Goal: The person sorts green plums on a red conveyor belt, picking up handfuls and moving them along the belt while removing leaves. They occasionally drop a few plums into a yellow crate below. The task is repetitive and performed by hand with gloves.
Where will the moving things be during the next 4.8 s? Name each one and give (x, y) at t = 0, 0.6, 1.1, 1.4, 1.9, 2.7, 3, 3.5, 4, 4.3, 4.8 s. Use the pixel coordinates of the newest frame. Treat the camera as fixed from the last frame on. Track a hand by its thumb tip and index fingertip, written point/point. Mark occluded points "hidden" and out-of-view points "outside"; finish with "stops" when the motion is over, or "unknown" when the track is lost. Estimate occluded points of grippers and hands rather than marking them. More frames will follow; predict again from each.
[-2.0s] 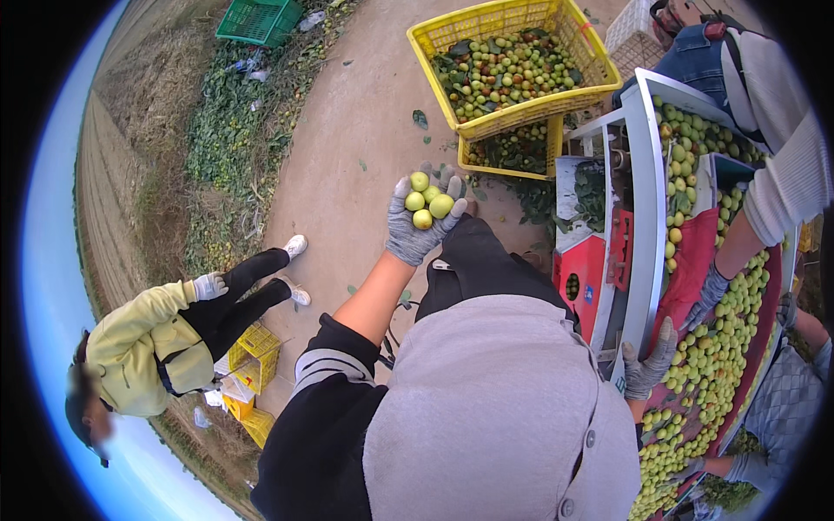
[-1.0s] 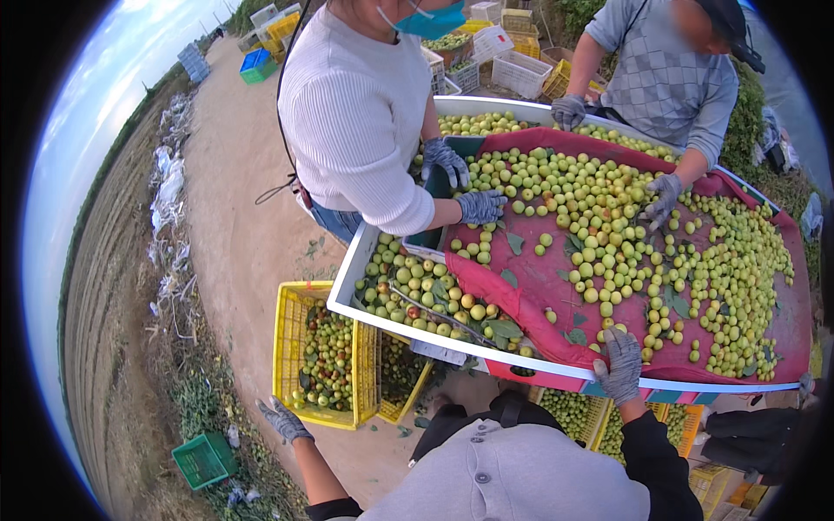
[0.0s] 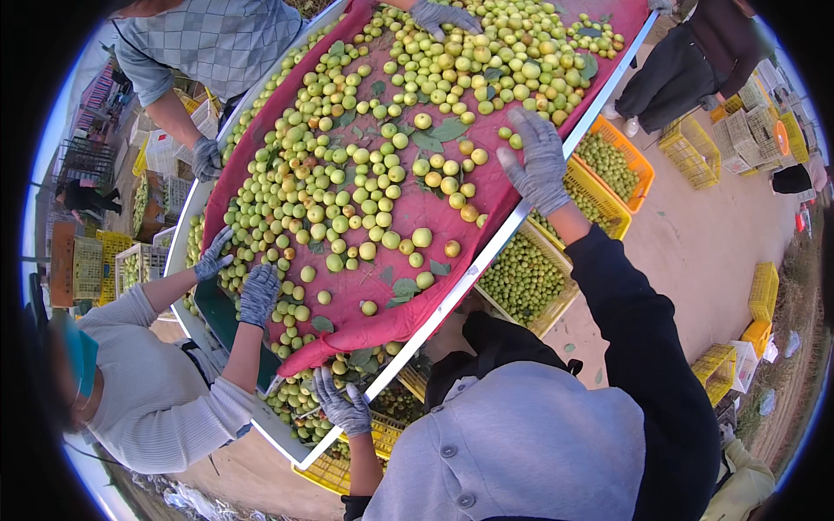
large green leaf: hidden hidden hidden hidden (442, 105) (442, 105) (436, 102) (383, 227) (436, 179) hidden hidden
left hand: (350, 383)/(323, 370) (369, 382)/(344, 362) (416, 359)/(399, 336) (408, 360)/(401, 342) (409, 360)/(401, 344) (420, 363)/(407, 346) (428, 363)/(413, 344) (368, 224)/(386, 211) (428, 177)/(415, 168) (428, 198)/(428, 188) (361, 381)/(364, 383)
right hand: (499, 154)/(512, 118) (499, 120)/(511, 90) (572, 48)/(589, 52) (502, 59)/(509, 46) (510, 43)/(509, 35) (444, 53)/(448, 50) (445, 91)/(446, 89) (394, 220)/(387, 216) (428, 87)/(435, 77) (441, 94)/(440, 81) (429, 92)/(423, 83)

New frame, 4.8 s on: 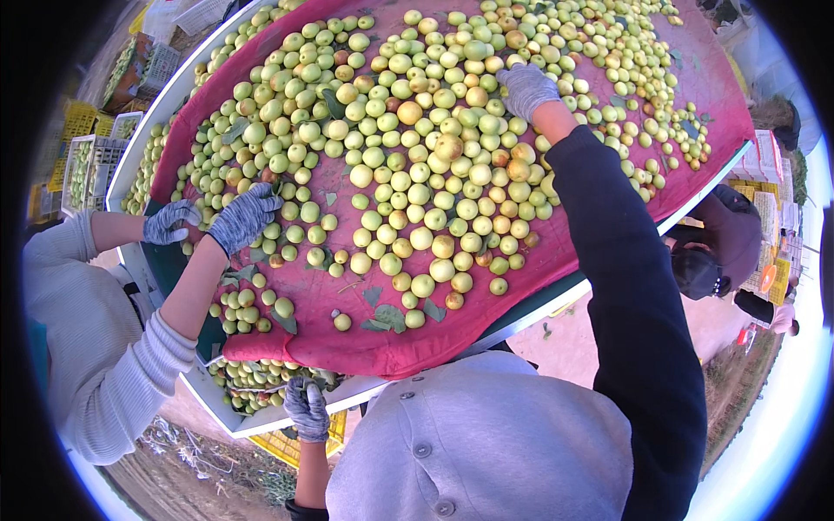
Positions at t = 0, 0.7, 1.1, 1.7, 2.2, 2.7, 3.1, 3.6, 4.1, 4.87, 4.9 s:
handful of green and reddish plums: hidden hidden (374, 319) (336, 353) (340, 354) (327, 356) (322, 363) (322, 361) (322, 368) stops
green leaf: hidden hidden hidden hidden hidden (382, 159) (382, 159) (382, 159) (365, 186) (333, 240) (333, 244)
left hand: (314, 387)/(315, 386) (333, 439)/(328, 436) (326, 321)/(371, 298) (311, 340)/(327, 318) (316, 353)/(328, 322) (306, 356)/(318, 326) (300, 364)/(309, 331) (293, 360)/(310, 337) (298, 365)/(310, 356) (306, 363)/(316, 363) (307, 364)/(316, 362)
right hand: (506, 90)/(503, 75) (419, 155)/(414, 147) (366, 333)/(359, 300) (491, 155)/(516, 130) (323, 272)/(309, 240) (442, 127)/(487, 86) (422, 194)/(445, 150) (347, 287)/(342, 261) (345, 185)/(332, 172) (326, 259)/(318, 237) (325, 268)/(316, 245)

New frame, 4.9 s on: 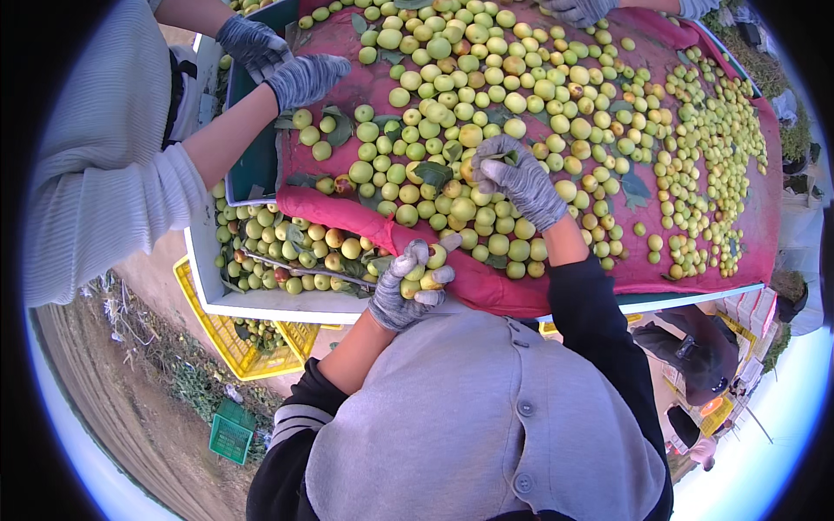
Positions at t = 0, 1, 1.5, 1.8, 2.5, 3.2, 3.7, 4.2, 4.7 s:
handful of green and reddish plums: (422, 272) (381, 298) (235, 380) hidden hidden hidden hidden hidden hidden
green leaf: (504, 158) (422, 315) (297, 365) hidden hidden hidden hidden hidden hidden
left hand: (407, 256)/(417, 260) (346, 287)/(371, 253) (220, 390)/(225, 374) (247, 318)/(219, 310) (457, 257)/(447, 188) (485, 154)/(497, 134) (565, 169)/(578, 150) (446, 175)/(461, 143) (532, 427)/(568, 457)
right hand: (483, 173)/(478, 148) (405, 304)/(402, 279) (343, 370)/(309, 319) (565, 230)/(599, 193) (527, 250)/(555, 207) (613, 262)/(616, 261) (613, 262)/(616, 262) (613, 256)/(615, 256) (594, 247)/(596, 249)

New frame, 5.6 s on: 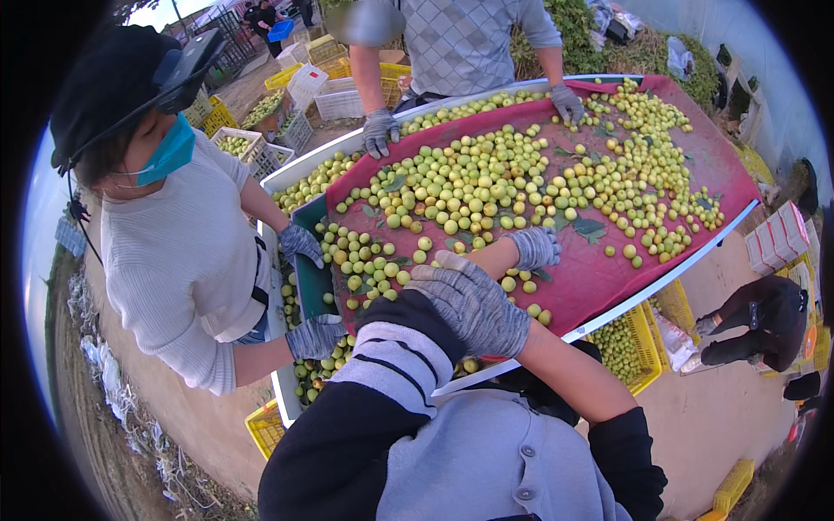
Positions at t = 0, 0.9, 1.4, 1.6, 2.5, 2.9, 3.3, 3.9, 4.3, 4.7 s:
left hand: (543, 266)/(551, 261) (527, 184)/(529, 167) (530, 206)/(524, 188) (474, 156)/(469, 145) (507, 185)/(513, 178) (443, 207)/(442, 198) (518, 161)/(529, 148) (522, 182)/(524, 174) (535, 150)/(533, 143) (538, 222)/(550, 227)
right hand: (431, 329)/(414, 284) (633, 275)/(636, 278) stops

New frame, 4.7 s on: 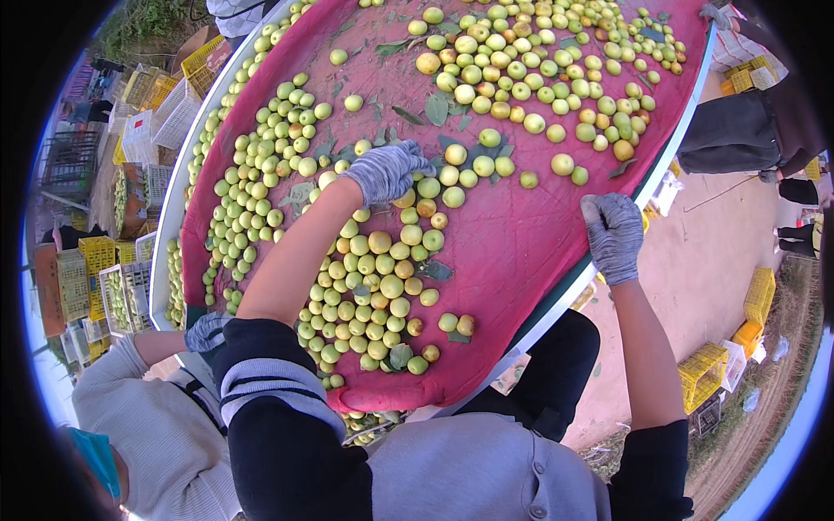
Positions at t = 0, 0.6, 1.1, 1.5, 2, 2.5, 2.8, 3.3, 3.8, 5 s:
left hand: (403, 175)/(425, 168) (427, 329)/(453, 310) (356, 356)/(371, 336) (332, 375)/(327, 364) (348, 377)/(341, 366) (341, 364)/(337, 356) (340, 353)/(335, 345) (297, 455)/(297, 448) (310, 492)/(298, 497) (384, 428)/(376, 416)
right hand: (585, 204)/(589, 201) (587, 188)/(593, 183) (483, 272)/(488, 225) (332, 257)/(334, 211) (320, 307)/(308, 272) (547, 219)/(557, 204) (544, 211)/(552, 208) (537, 203)/(549, 197) (537, 197)/(550, 191) (530, 215)/(545, 213)

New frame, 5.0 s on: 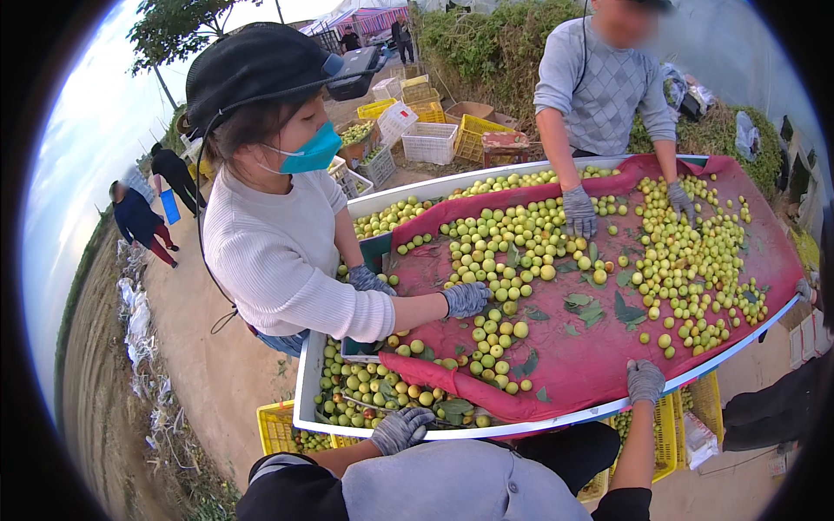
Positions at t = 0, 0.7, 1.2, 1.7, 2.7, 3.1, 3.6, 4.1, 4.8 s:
left hand: (424, 431)/(431, 417) (493, 339)/(503, 319) (482, 352)/(486, 326) (454, 372)/(449, 341) (458, 369)/(449, 341) (458, 368)/(449, 342) (457, 365)/(448, 343) (450, 366)/(445, 346) (448, 350)/(450, 344)
right hand: (632, 361)/(638, 369) (624, 361)/(626, 371) (625, 355)/(626, 367) (576, 371)/(593, 353) (550, 277)/(563, 262) (587, 218)/(586, 208) (586, 221)/(587, 207) (579, 221)/(582, 218) (589, 234)/(600, 222)

